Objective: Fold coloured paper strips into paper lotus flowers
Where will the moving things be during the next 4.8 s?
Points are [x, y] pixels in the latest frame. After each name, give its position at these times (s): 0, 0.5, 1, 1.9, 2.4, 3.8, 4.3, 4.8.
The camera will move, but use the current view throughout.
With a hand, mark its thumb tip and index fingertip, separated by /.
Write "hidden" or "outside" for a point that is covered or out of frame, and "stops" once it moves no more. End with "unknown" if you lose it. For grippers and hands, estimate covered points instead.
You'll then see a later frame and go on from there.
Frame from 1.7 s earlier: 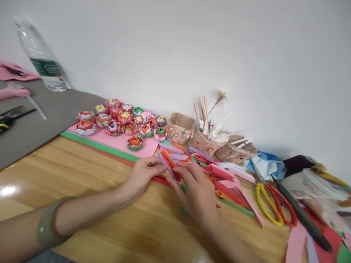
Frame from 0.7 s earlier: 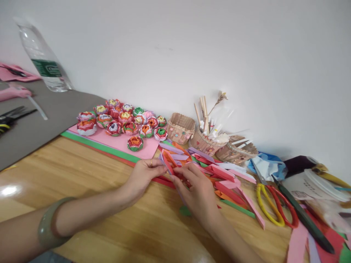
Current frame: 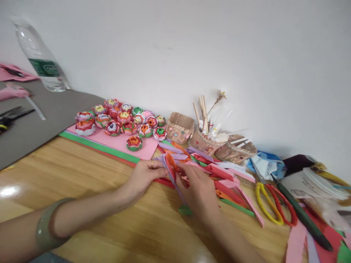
left hand: [170, 171]/[171, 171] [171, 170]/[171, 171] [172, 171]/[171, 170] [171, 171]/[168, 171] [173, 167]/[166, 161] [173, 166]/[164, 168] [172, 165]/[171, 157] [164, 160]/[163, 158]
right hand: [180, 172]/[176, 167] [182, 171]/[175, 168] [188, 166]/[185, 168] [172, 175]/[174, 171] [175, 169]/[177, 167] [172, 175]/[163, 172] [173, 175]/[169, 188] [176, 171]/[167, 165]

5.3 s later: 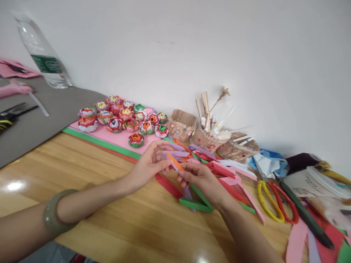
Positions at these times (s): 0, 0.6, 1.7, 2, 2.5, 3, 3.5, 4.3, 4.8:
stack of folded paper strips: [175, 162] [181, 157] [183, 163] [178, 161] [174, 163] [172, 160] [177, 171] [201, 225] [215, 231]
folded red paper strip: [168, 186] [178, 180] [176, 165] [179, 163] [175, 165] hidden hidden hidden hidden
left hand: [173, 159]/[168, 148] [170, 168]/[174, 172] [171, 161]/[171, 162] [173, 160]/[171, 160] [173, 163]/[172, 163] [175, 159]/[169, 159] [181, 169]/[183, 170] [212, 221]/[206, 227] [227, 230]/[215, 240]
right hand: [177, 171]/[176, 177] [185, 161]/[182, 167] [181, 166]/[174, 168] [182, 166]/[176, 158] [188, 168]/[178, 164] [186, 170]/[181, 168] [178, 202]/[172, 177] [187, 234]/[199, 188] [224, 225]/[223, 196]

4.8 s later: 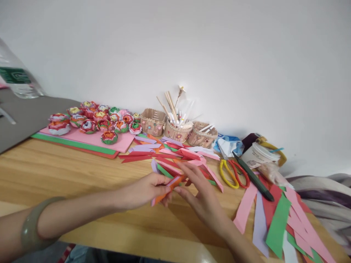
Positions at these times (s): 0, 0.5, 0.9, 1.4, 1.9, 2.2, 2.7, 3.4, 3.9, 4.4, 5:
stack of folded paper strips: [168, 190] [180, 184] [172, 184] [168, 198] [154, 206] [154, 204] [159, 199] [167, 196] stops
left hand: [178, 188]/[170, 199] [174, 184]/[183, 177] [175, 186]/[182, 182] [164, 198]/[164, 201] [152, 206]/[154, 204] [156, 206]/[151, 210] [161, 202]/[155, 206] [168, 192]/[161, 197] [167, 182]/[163, 189] [160, 170]/[159, 175] [174, 159]/[180, 153]
right hand: [177, 186]/[175, 164] [183, 184]/[178, 176] [184, 180]/[182, 186] [173, 194]/[174, 198] [161, 195]/[159, 194] [156, 194]/[154, 182] [189, 170]/[186, 168] [195, 169]/[193, 166] [194, 167]/[194, 166] [190, 172]/[189, 172] [181, 152]/[178, 154]

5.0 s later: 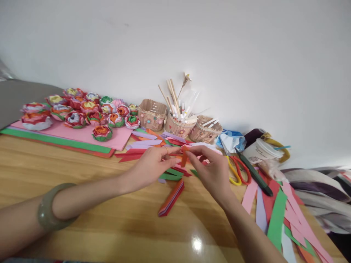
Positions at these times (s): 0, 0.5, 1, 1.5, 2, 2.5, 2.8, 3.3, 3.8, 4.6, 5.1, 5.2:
orange-topped stack of folded paper strips: [184, 156] [173, 153] [169, 158] [168, 158] [171, 159] [170, 157] [170, 152] [167, 148] [167, 146] [151, 121] [154, 127] [155, 127]
folded pink paper strip: hidden hidden hidden [195, 159] [180, 157] [170, 155] [170, 150] [166, 146] [166, 144] [151, 121] [154, 127] [155, 127]
left hand: [180, 160]/[186, 152] [177, 162]/[179, 162] [175, 156]/[174, 157] [174, 157]/[175, 156] [177, 158]/[181, 156] [176, 156]/[177, 159] [175, 152]/[177, 154] [173, 151]/[175, 151] [171, 146]/[172, 149] [151, 116]/[157, 113] [153, 121]/[160, 119] [154, 121]/[160, 119]
right hand: [188, 152]/[184, 154] [175, 155]/[174, 157] [199, 158]/[189, 155] [198, 159]/[193, 158] [182, 154]/[177, 154] [174, 157]/[164, 152] [171, 160]/[166, 153] [171, 159]/[168, 157] [171, 158]/[167, 157] [162, 167]/[163, 164] [165, 156]/[165, 156] [167, 156]/[164, 155]

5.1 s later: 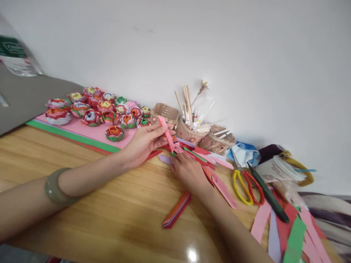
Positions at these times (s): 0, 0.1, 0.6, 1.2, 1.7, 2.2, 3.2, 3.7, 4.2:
orange-topped stack of folded paper strips: [167, 134] [167, 134] [172, 141] [178, 151] [180, 150] [182, 157] [174, 145] [185, 167] [213, 222]
folded pink paper strip: [167, 134] [167, 134] [172, 141] hidden hidden hidden hidden hidden hidden
folded lilac paper strip: [166, 159] [167, 159] [195, 142] [182, 150] [181, 150] [182, 157] [174, 145] [185, 165] [216, 220]
folded red paper strip: hidden hidden hidden hidden hidden hidden hidden [204, 170] [209, 153]
left hand: [167, 128]/[174, 126] [167, 128]/[173, 126] [174, 137]/[179, 138] [181, 149]/[184, 147] [182, 151]/[184, 150] [184, 159]/[186, 157] [175, 139]/[180, 141] unknown
right hand: [173, 163]/[172, 163] [175, 163]/[172, 161] [195, 144]/[193, 147] [181, 151]/[184, 154] [183, 152]/[183, 154] [180, 161]/[182, 159] [207, 152]/[202, 153] [214, 171]/[213, 177] [212, 155]/[211, 160]

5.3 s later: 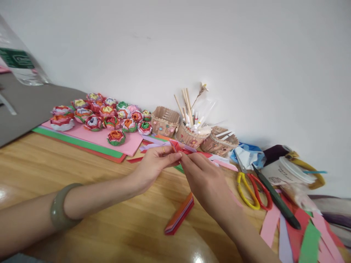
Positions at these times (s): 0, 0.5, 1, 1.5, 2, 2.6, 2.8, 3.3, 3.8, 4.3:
orange-topped stack of folded paper strips: [178, 150] [177, 157] [179, 165] [177, 163] [185, 162] [175, 178] [174, 192] [171, 192] [175, 198] [175, 183]
folded red paper strip: [178, 149] [179, 158] [181, 165] hidden hidden hidden hidden hidden hidden hidden
left hand: [184, 154]/[185, 156] [177, 145]/[178, 147] [183, 154]/[184, 155] [187, 160]/[183, 166] [186, 168]/[183, 177] [170, 184]/[165, 182] [166, 199]/[160, 202] [167, 203]/[166, 201] [172, 215]/[169, 202] [176, 195]/[178, 195]
right hand: [184, 164]/[177, 163] [176, 187]/[176, 141] [174, 193]/[175, 139] [174, 187]/[178, 138] [190, 158]/[193, 153] [186, 178]/[185, 174] [182, 187]/[181, 186] [180, 185]/[176, 182] [181, 187]/[176, 185] [186, 174]/[185, 172]

